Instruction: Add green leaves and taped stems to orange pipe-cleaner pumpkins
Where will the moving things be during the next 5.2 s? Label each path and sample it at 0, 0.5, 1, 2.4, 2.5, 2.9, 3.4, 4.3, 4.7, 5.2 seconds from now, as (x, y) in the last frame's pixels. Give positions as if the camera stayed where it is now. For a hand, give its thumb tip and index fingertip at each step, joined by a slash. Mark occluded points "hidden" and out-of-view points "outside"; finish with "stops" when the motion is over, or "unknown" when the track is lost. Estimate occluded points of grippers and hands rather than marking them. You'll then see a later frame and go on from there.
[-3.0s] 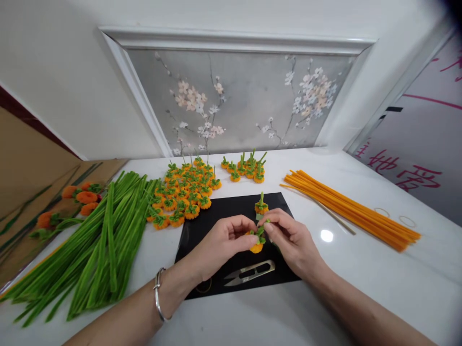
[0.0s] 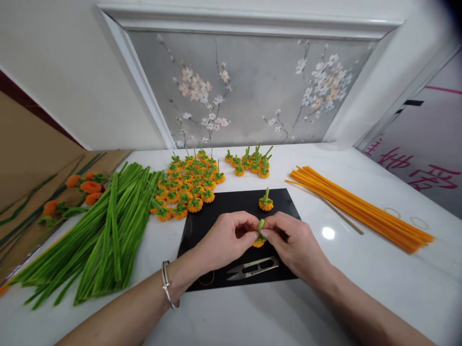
orange pipe-cleaner pumpkin with green stem: (259, 238) (260, 237) (260, 233) (266, 220) (265, 220) (262, 222) (262, 223) (267, 232) (261, 241) (258, 231)
left hand: (259, 233)/(263, 235) (258, 230)/(263, 232) (255, 228)/(260, 233) (259, 225)/(268, 213) (257, 215)/(261, 206) (265, 229)/(268, 219) (262, 223)/(265, 206) (261, 237)/(276, 231) (263, 224)/(266, 222) (269, 242)/(267, 235)
right hand: (266, 228)/(261, 233) (269, 229)/(264, 238) (268, 230)/(263, 236) (274, 220)/(271, 228) (274, 221)/(272, 228) (271, 223)/(272, 234) (273, 224)/(271, 233) (274, 220)/(276, 236) (270, 227)/(266, 237) (270, 229)/(270, 240)

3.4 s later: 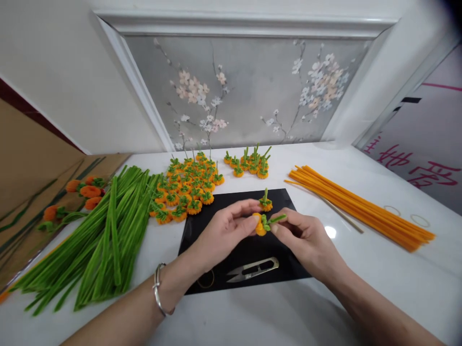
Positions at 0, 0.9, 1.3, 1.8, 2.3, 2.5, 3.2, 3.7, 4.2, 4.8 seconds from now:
orange pipe-cleaner pumpkin with green stem: (261, 225) (266, 233) (260, 243) (257, 233) (260, 247) (258, 249) (240, 241) (237, 233) (247, 242) (251, 251)
roll of green floral tape: hidden hidden (318, 243) (318, 243) (318, 243) (318, 243) (308, 247) (316, 252) (324, 249) (324, 249)
left hand: (261, 224)/(263, 208) (260, 238)/(275, 233) (262, 226)/(265, 223) (268, 244)/(266, 236) (263, 240)/(263, 232) (261, 243)/(262, 231) (246, 233)/(249, 220) (244, 226)/(245, 212) (255, 234)/(256, 222) (256, 242)/(263, 229)
right hand: (272, 225)/(270, 235) (272, 222)/(276, 238) (269, 229)/(265, 238) (269, 231)/(269, 241) (266, 232)/(263, 245) (263, 235)/(260, 245) (303, 235)/(286, 236) (309, 227)/(304, 234) (261, 232)/(257, 225) (259, 231)/(268, 248)

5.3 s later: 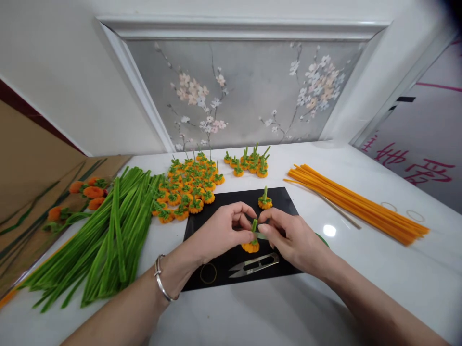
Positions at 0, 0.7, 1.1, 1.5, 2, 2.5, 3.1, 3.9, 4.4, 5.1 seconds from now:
orange pipe-cleaner pumpkin with green stem: (251, 244) (256, 246) (258, 243) (257, 244) (252, 234) (262, 248) (251, 249) (243, 239) (234, 230) (244, 239)
roll of green floral tape: (322, 241) (322, 241) (322, 241) (322, 241) (322, 241) hidden hidden (311, 257) (309, 256) (307, 268)
left hand: (258, 237)/(259, 223) (259, 235)/(262, 211) (264, 239)/(266, 234) (261, 238)/(265, 241) (256, 231)/(261, 240) (265, 234)/(270, 238) (264, 241)/(260, 237) (256, 230)/(248, 228) (247, 222)/(239, 223) (256, 230)/(251, 227)
right hand: (262, 227)/(261, 230) (262, 226)/(267, 239) (263, 226)/(263, 239) (262, 226)/(264, 236) (261, 223)/(271, 235) (263, 224)/(265, 238) (266, 230)/(262, 230) (276, 248)/(271, 243) (277, 229)/(279, 238) (259, 228)/(253, 216)

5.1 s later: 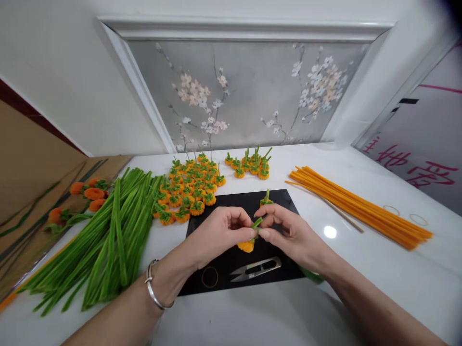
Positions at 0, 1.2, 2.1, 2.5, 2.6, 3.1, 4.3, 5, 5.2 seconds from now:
orange pipe-cleaner pumpkin with green stem: (247, 243) (249, 249) (256, 245) (252, 229) (252, 227) (258, 233) (251, 263) (252, 259) (252, 259)
left hand: (259, 234)/(253, 231) (259, 244)/(259, 217) (261, 243)/(262, 225) (265, 240)/(260, 228) (264, 238)/(260, 229) (259, 218)/(260, 228) (266, 256)/(265, 236) (267, 258)/(260, 253) (267, 255)/(253, 253)
right hand: (261, 232)/(256, 219) (257, 232)/(263, 245) (265, 231)/(263, 243) (265, 226)/(268, 237) (265, 224)/(270, 236) (270, 224)/(267, 233) (263, 237)/(261, 239) (259, 241)/(257, 251) (261, 239)/(256, 241)

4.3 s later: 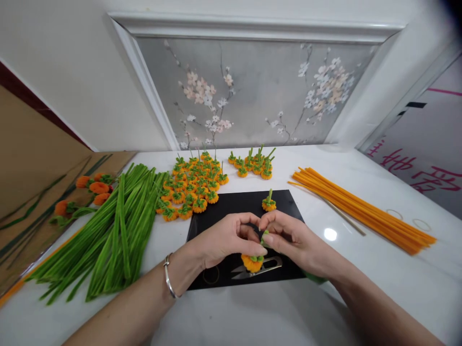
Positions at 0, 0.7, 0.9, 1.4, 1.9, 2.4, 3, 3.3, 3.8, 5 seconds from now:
orange pipe-cleaner pumpkin with green stem: (253, 260) (254, 257) (254, 257) (256, 256) (252, 252) (260, 240) (250, 233) (253, 236) (258, 234) (260, 241)
left hand: (268, 254)/(267, 234) (268, 256)/(262, 251) (268, 254)/(255, 251) (269, 246)/(266, 249) (265, 248)/(258, 248) (265, 226)/(270, 235) (263, 247)/(263, 248) (265, 254)/(270, 238) (268, 247)/(269, 239) (264, 256)/(271, 247)
right hand: (265, 236)/(263, 237) (261, 239)/(258, 249) (263, 237)/(258, 239) (266, 233)/(263, 247) (264, 232)/(261, 242) (267, 221)/(264, 230) (260, 231)/(254, 240) (263, 229)/(256, 237) (266, 228)/(259, 236) (266, 229)/(261, 240)

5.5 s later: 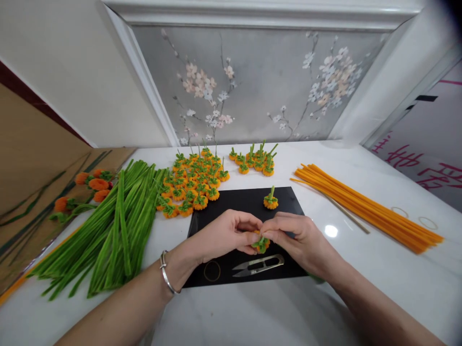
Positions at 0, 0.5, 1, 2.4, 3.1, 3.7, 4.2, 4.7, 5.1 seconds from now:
orange pipe-cleaner pumpkin with green stem: (261, 243) (262, 248) (256, 242) (255, 253) (249, 246) (254, 251) (255, 247) (252, 252) (248, 253)
left hand: (269, 240)/(269, 236) (268, 245)/(272, 249) (262, 241)/(261, 247) (264, 245)/(271, 251) (268, 244)/(258, 241) (266, 238)/(269, 246) (267, 240)/(268, 239) (264, 242)/(268, 243) (266, 243)/(266, 244)
right hand: (265, 230)/(261, 241) (266, 230)/(262, 240) (264, 229)/(262, 240) (266, 229)/(266, 244) (266, 226)/(261, 235) (268, 225)/(265, 238) (271, 224)/(266, 232) (265, 230)/(261, 236) (263, 232)/(257, 224)

